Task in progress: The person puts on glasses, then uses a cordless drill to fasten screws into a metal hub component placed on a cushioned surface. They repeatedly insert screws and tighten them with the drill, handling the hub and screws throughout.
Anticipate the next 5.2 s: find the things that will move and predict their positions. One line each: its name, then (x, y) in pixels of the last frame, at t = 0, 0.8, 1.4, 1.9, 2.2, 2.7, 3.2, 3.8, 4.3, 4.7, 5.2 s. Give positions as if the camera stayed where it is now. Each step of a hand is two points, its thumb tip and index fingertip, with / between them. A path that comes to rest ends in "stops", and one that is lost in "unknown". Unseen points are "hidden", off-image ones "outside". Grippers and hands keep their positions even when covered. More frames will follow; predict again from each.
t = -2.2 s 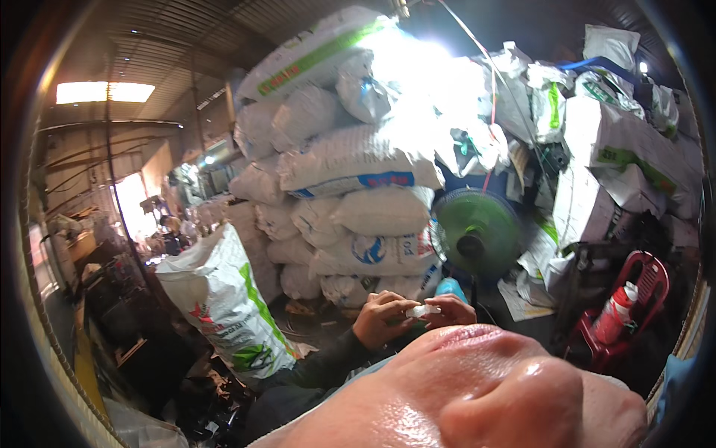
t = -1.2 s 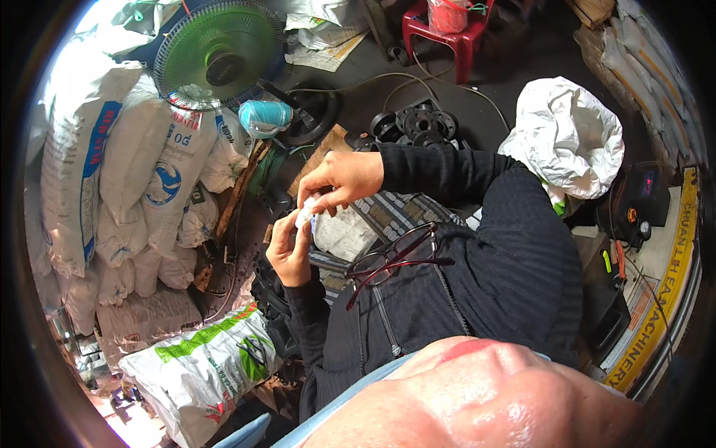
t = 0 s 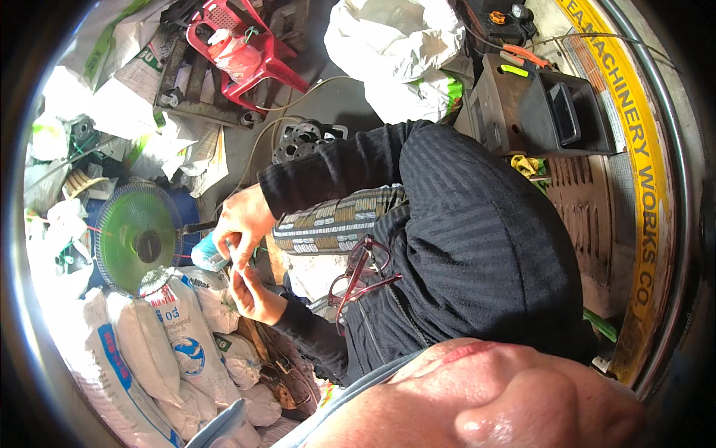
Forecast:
small white piece: (237, 267) (244, 179) hidden hidden hidden hidden hidden hidden hidden hidden hidden
black rectangular plastic container: (565, 112) (565, 112) (565, 112) (570, 112) (515, 68) (204, 184) (211, 125) (211, 91) hidden hidden hidden
left hand: (245, 271)/(235, 267) (254, 182)/(241, 169) (572, 155)/(587, 123) (547, 134)/(556, 127) (501, 122)/(522, 102) (224, 201)/(217, 179) (230, 187)/(211, 173) (282, 234)/(276, 229) stops
right hand: (238, 271)/(238, 255) (240, 178)/(250, 207) (301, 190)/(304, 200) (309, 209)/(312, 212) (307, 227)/(308, 227) (273, 195)/(245, 147) (227, 137)/(221, 93) (211, 99)/(219, 62) (209, 88)/(217, 54) (216, 81)/(223, 59) (219, 86)/(220, 61)

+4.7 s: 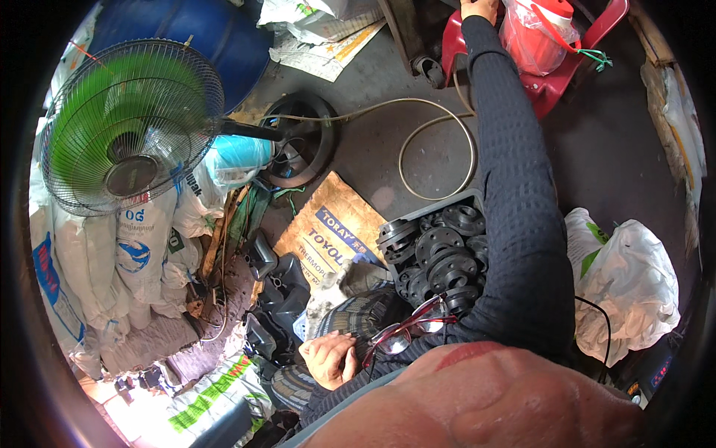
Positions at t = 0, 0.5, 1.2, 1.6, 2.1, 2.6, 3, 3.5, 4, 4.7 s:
red-framed glasses: (411, 327) (411, 327) (411, 327) (411, 327) (411, 327) (411, 327) (411, 327) (485, 420) (469, 403) (438, 430)
left hand: (350, 348)/(349, 340) (353, 352)/(353, 345) outside outside outside outside outside outside outside outside
right hand: outside (455, 3)/outside outside unknown

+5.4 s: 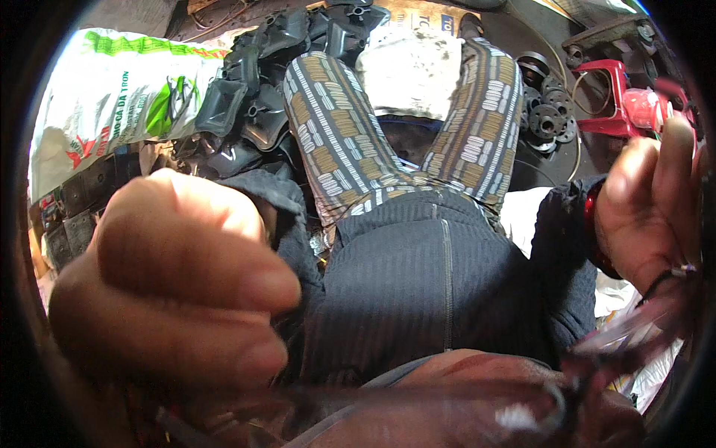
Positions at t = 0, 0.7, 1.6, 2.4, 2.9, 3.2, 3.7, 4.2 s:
red and blue cordless drill: hidden hidden (342, 280) (342, 280) (330, 262) (300, 265) (348, 205) (360, 210)
left hand: (284, 346)/(325, 298) (379, 7)/(377, 3) (399, 15)/(390, 12) (349, 284)/(345, 281) (349, 267)/(329, 271) (304, 265)/(276, 256) (393, 167)/(357, 161) (302, 263)/(302, 274)
right hand: (664, 304)/(665, 304) (402, 90)/(399, 65) (421, 136)/(406, 99) (433, 97)/(428, 81) (408, 109)/(407, 90) (388, 105)/(381, 80) (398, 122)/(383, 101) (424, 184)/(385, 169)

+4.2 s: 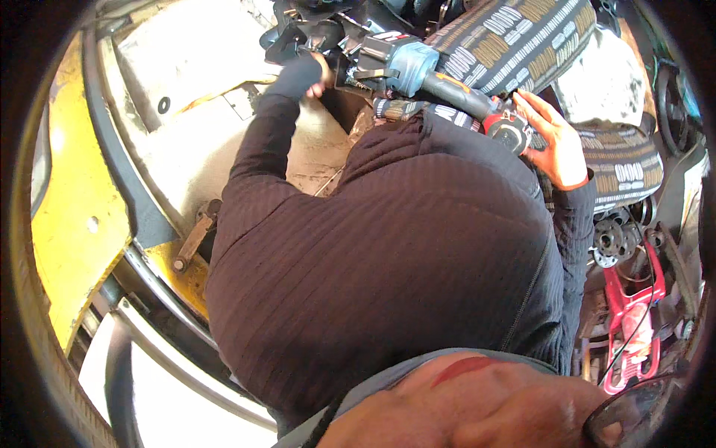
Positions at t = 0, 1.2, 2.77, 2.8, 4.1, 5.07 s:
handful of silver screws: hidden hidden (359, 80) (359, 79) (607, 98) (630, 252)
left hand: (332, 77)/(323, 87) (376, 82)/(357, 70) (353, 83)/(352, 80) (352, 84)/(351, 80) (587, 88)/(600, 68) unknown
right hand: (521, 146)/(516, 99) (642, 115)/(639, 102) outside outside (600, 86)/(592, 79) (639, 264)/(645, 258)

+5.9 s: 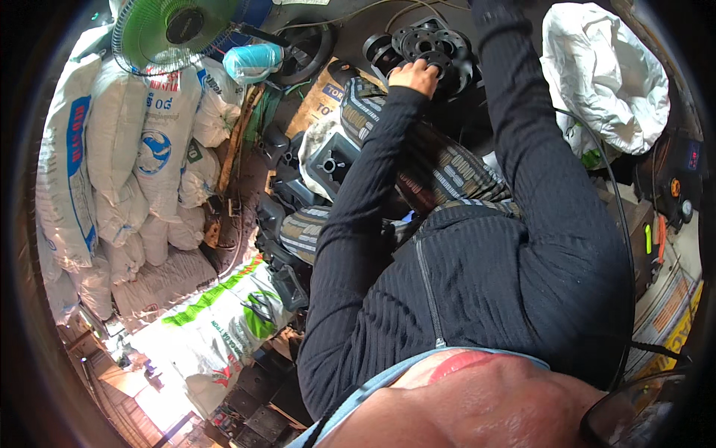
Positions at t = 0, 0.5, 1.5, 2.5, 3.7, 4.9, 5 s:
handful of silver screws: (463, 41) (489, 26) (359, 160) (362, 189) hidden hidden hidden
round metal hub with holes: (431, 58) (422, 44) (335, 162) (329, 165) (332, 169) stops
left hand: (434, 81)/(431, 73) (440, 61)/(434, 58) (331, 164)/(322, 166) (348, 188)/(340, 183) (318, 172)/(314, 173) (315, 171)/(317, 167) (316, 168)/(318, 166)
right hand: outside (489, 7)/(474, 0) (350, 140)/(340, 154) (340, 175)/(341, 192) (348, 157)/(350, 161) (342, 156)/(350, 155) (343, 154)/(351, 154)

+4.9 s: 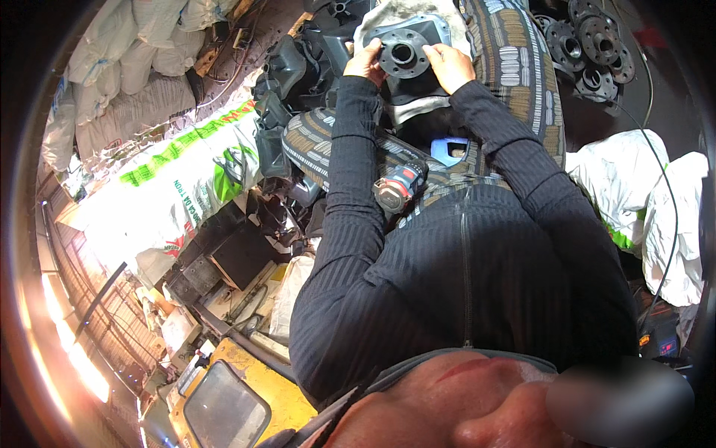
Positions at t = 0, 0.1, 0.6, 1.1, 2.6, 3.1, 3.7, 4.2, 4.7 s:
red and blue cordless drill: (398, 188) (398, 188) (398, 188) (398, 188) (314, 79) (317, 75) (324, 62) (333, 56) (322, 68)
left hand: (375, 44)/(379, 39) (378, 42)/(380, 39) (379, 38)/(383, 44) (375, 40)/(377, 42) (336, 100)/(319, 69) (340, 98)/(324, 73) (336, 89)/(327, 61) (339, 84)/(333, 65) (339, 97)/(332, 63)

